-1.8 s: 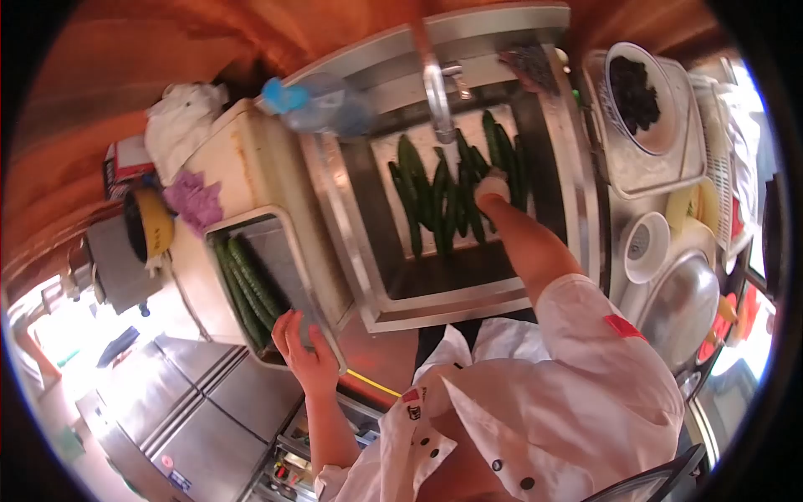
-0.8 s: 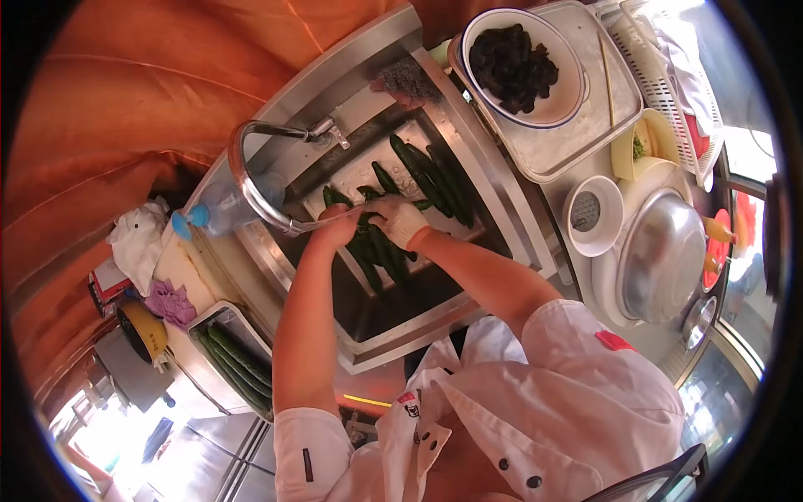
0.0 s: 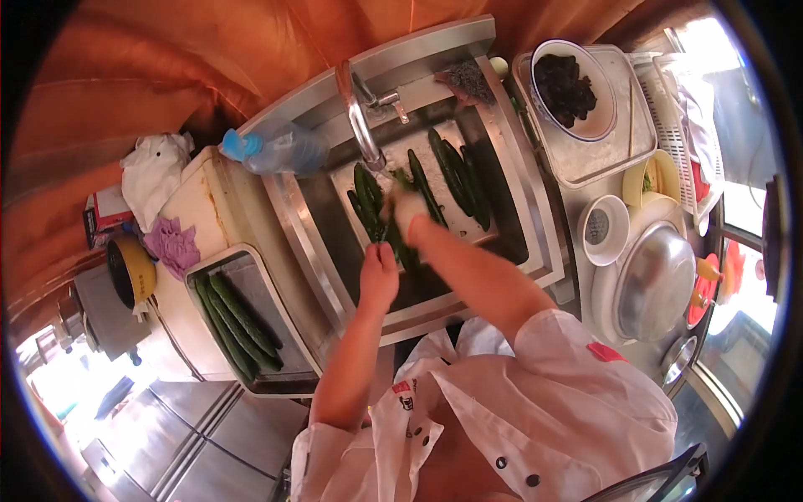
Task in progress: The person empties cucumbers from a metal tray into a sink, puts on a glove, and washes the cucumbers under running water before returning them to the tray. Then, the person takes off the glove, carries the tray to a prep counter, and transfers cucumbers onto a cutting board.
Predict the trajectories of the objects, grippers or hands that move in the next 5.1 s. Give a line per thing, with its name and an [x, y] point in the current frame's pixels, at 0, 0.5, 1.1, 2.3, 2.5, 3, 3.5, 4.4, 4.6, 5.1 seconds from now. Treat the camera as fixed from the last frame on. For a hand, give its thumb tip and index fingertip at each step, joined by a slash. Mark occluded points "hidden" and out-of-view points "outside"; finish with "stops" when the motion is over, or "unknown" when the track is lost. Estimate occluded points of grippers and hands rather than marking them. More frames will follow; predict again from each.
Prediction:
long green cucumber: [391, 221] [400, 246] [379, 249] [246, 320] stops
long green cucumber: hidden hidden hidden [392, 189] [407, 215] [392, 225] [399, 245] [319, 288] [259, 325] [262, 322]
long green cucumber: hidden hidden hidden [457, 178] [457, 178] [457, 178] [457, 178] [457, 178] [460, 176] [429, 181]
left hand: [385, 243]/[384, 249] [388, 274]/[388, 277] [367, 309]/[360, 298] [389, 192]/[386, 198] [404, 253]/[391, 249] [394, 262]/[378, 256] [400, 301]/[381, 288] [345, 339]/[320, 332] [304, 367]/[278, 363] [393, 215]/[389, 198]
right hand: [393, 186]/[385, 201] [397, 183]/[390, 197] [421, 185]/[412, 189] [398, 181]/[385, 197] [399, 160]/[394, 175] [381, 182]/[376, 196] [388, 171]/[387, 182] [438, 180]/[444, 191] [450, 202]/[466, 198] [444, 209]/[448, 201]

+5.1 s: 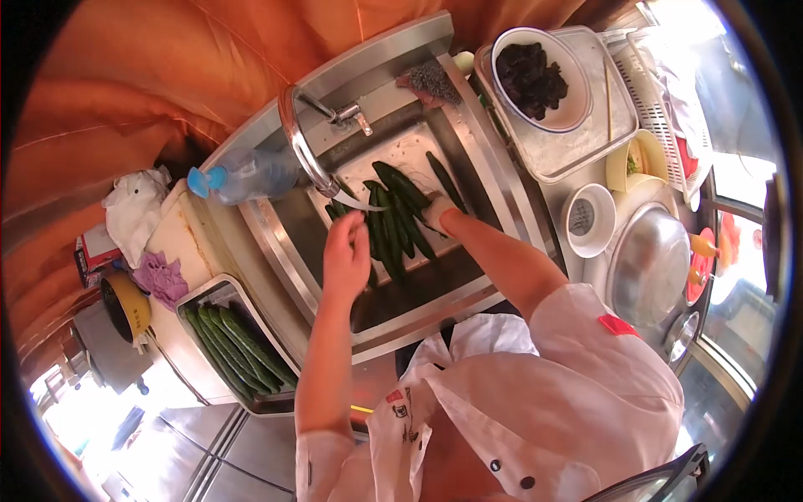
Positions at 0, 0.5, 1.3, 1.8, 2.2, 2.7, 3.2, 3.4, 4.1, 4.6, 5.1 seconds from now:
long green cucumber: [405, 187] [398, 187] [371, 252] [362, 268] [333, 267] [263, 334] stops
long green cucumber: [445, 181] [445, 181] [445, 181] [445, 181] [445, 181] [445, 178] [415, 202] [397, 196] [382, 202] [392, 255] [385, 270]
left hand: [363, 232]/[358, 215] [388, 200]/[371, 192] [365, 277]/[370, 279] [354, 314]/[354, 312] [317, 332]/[316, 324] [278, 389]/[268, 380] [356, 212]/[367, 203] [384, 185]/[381, 164] [387, 220]/[377, 225] [385, 294]/[374, 293] [385, 314]/[370, 308]
right hand: [423, 213]/[427, 205] [400, 187]/[410, 183] [380, 180]/[374, 196] [366, 195]/[357, 211] [360, 183]/[353, 189] [441, 205]/[456, 200] [413, 200]/[409, 201] [401, 206]/[398, 210] [377, 170]/[370, 183] [386, 177]/[378, 192] [380, 199]/[374, 210]

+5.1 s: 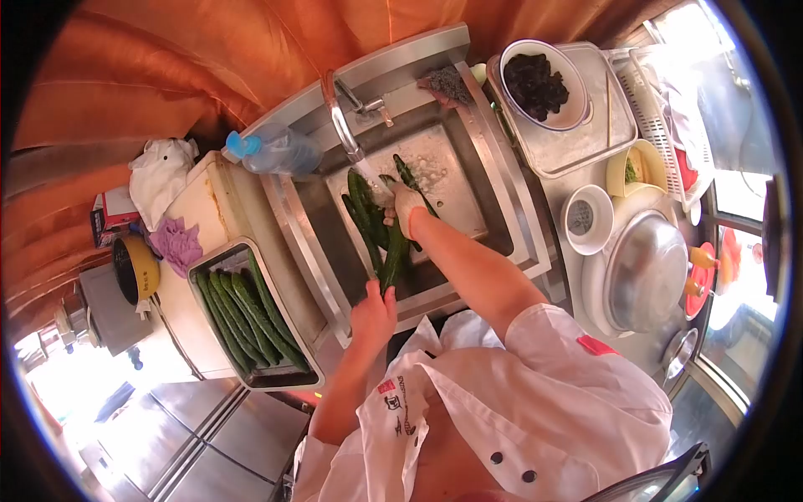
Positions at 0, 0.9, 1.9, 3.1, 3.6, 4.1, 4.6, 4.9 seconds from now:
long green cucumber: [394, 251] [355, 264] [257, 309] stops
long green cucumber: hidden hidden [412, 223] [404, 175] [391, 232] [391, 257] [378, 251] [369, 247]
left hand: [391, 288]/[377, 283] [347, 323]/[330, 310] [377, 196]/[387, 195] [397, 185]/[389, 191] [380, 246]/[385, 256] [378, 272]/[389, 279] [355, 286]/[364, 291] [352, 294]/[353, 290]
right hand: [395, 185]/[389, 195] [417, 188]/[409, 202] [428, 225]/[439, 222] [403, 177]/[385, 188] [382, 198]/[382, 212] [393, 184]/[386, 195] [390, 183]/[389, 198] [396, 180]/[381, 191]

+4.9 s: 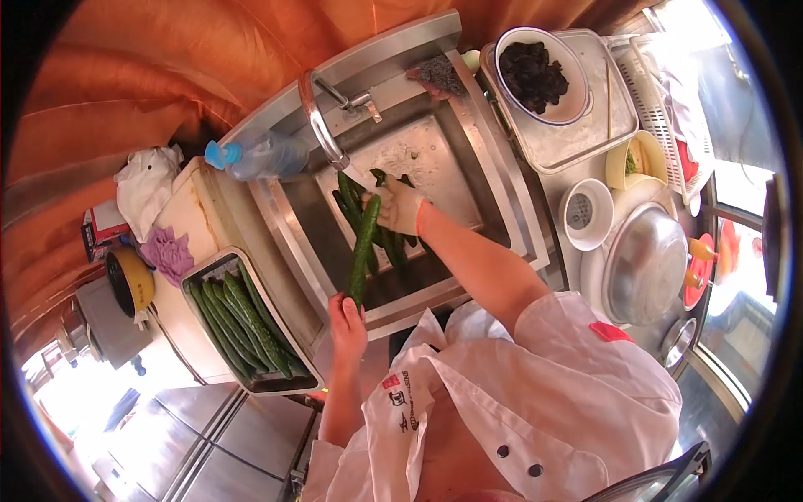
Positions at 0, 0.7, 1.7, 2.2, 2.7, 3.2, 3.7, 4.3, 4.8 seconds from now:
long green cucumber: [361, 250] [286, 299] [241, 318] stops
long green cucumber: hidden [418, 211] [400, 175] [390, 209] [357, 216] [356, 250] [359, 256] [283, 318] [221, 334]
left hand: [346, 299]/[347, 294] [290, 355]/[280, 351] [377, 202]/[367, 184] [377, 229]/[376, 235] [344, 251]/[363, 258] [330, 292]/[352, 293] [324, 294]/[342, 305] [262, 380]/[269, 367] [259, 384]/[247, 372]
right hand: [387, 178]/[371, 190] [413, 233]/[418, 232] [426, 171]/[436, 155] [397, 144]/[385, 157] [359, 192]/[346, 208] [377, 176]/[375, 187] [378, 177]/[387, 200] [381, 220]/[401, 213] [401, 217]/[407, 205]

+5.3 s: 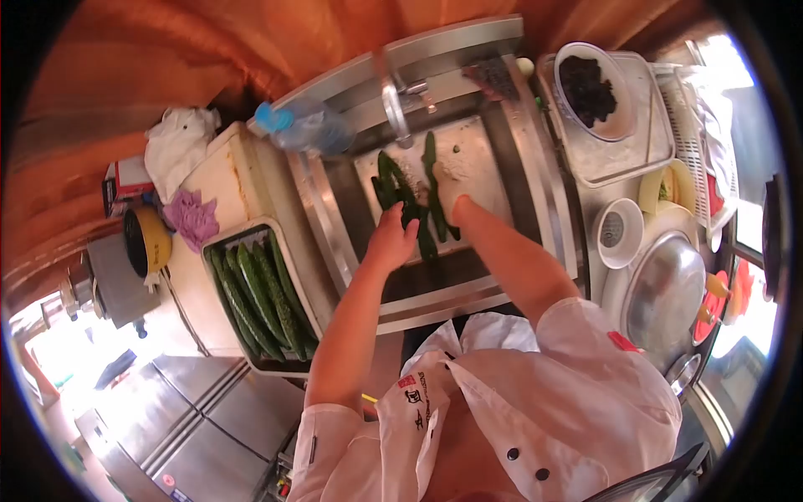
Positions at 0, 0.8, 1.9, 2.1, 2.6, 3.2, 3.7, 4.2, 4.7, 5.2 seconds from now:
long green cucumber: [432, 179] [410, 215] [398, 244] [397, 253] [261, 307] [259, 293] stops
long green cucumber: hidden hidden hidden [448, 209] [444, 185] [413, 176] [411, 198] [416, 245] [399, 242] [387, 250]
left hand: [411, 217]/[400, 198] [408, 237]/[404, 243] [372, 295]/[364, 284] [375, 310]/[365, 303] [269, 369]/[265, 361] [411, 208]/[398, 201] [405, 224]/[408, 227] [400, 272]/[412, 281] [370, 284]/[386, 289] [359, 309]/[361, 294]
right hand: [438, 163]/[425, 175] [414, 183]/[404, 195] [435, 172]/[424, 182] [445, 213]/[451, 209] [447, 213]/[453, 210] [416, 184]/[400, 195] [411, 188]/[405, 203] [429, 169]/[418, 181] [424, 170]/[417, 180] [427, 180]/[414, 188]

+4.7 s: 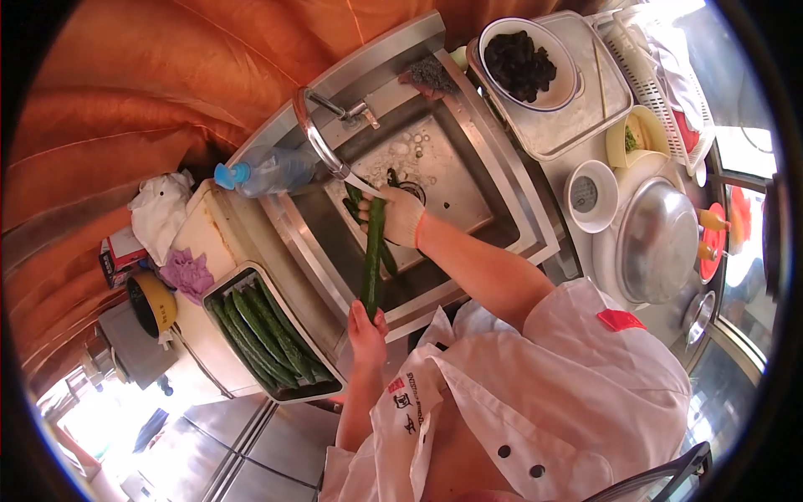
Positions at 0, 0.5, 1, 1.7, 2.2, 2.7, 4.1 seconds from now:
long green cucumber: [373, 257] [363, 268] [275, 329] [238, 347] stops
long green cucumber: hidden hidden [409, 214] [381, 188] [372, 198] [393, 201] [385, 265]
left hand: [354, 302]/[370, 303] [349, 327]/[349, 313] [301, 392]/[291, 378] [266, 389]/[259, 383] [383, 221]/[367, 212] [364, 204]/[370, 181] [368, 301]/[392, 307]
right hand: [380, 185]/[374, 197] [391, 191]/[381, 202] [411, 245]/[415, 234] [411, 207]/[418, 212] [380, 184]/[365, 196] [420, 209]/[414, 196] [388, 178]/[379, 190]

